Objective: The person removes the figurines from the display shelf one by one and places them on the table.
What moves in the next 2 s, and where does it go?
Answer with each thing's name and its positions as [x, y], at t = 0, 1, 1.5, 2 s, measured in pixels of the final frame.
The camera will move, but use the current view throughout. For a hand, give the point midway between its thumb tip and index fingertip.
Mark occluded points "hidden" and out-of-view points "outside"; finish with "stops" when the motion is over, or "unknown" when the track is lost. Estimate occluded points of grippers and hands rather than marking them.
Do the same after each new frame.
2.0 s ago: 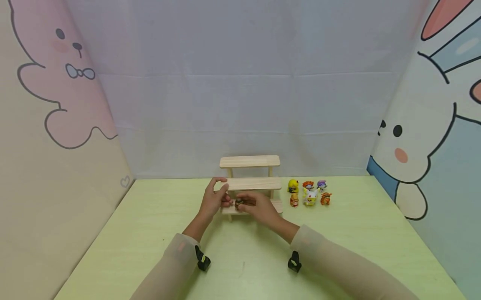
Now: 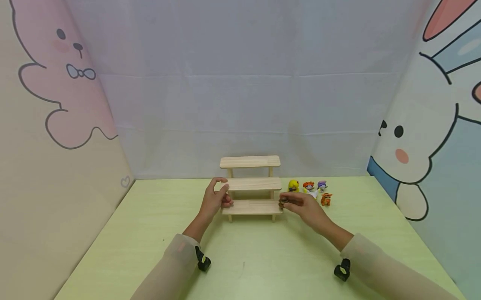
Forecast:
small dark brown figurine: [283, 203] [295, 209] [297, 213] [298, 214]
right hand: [281, 200] [294, 207] [295, 212] [295, 213]

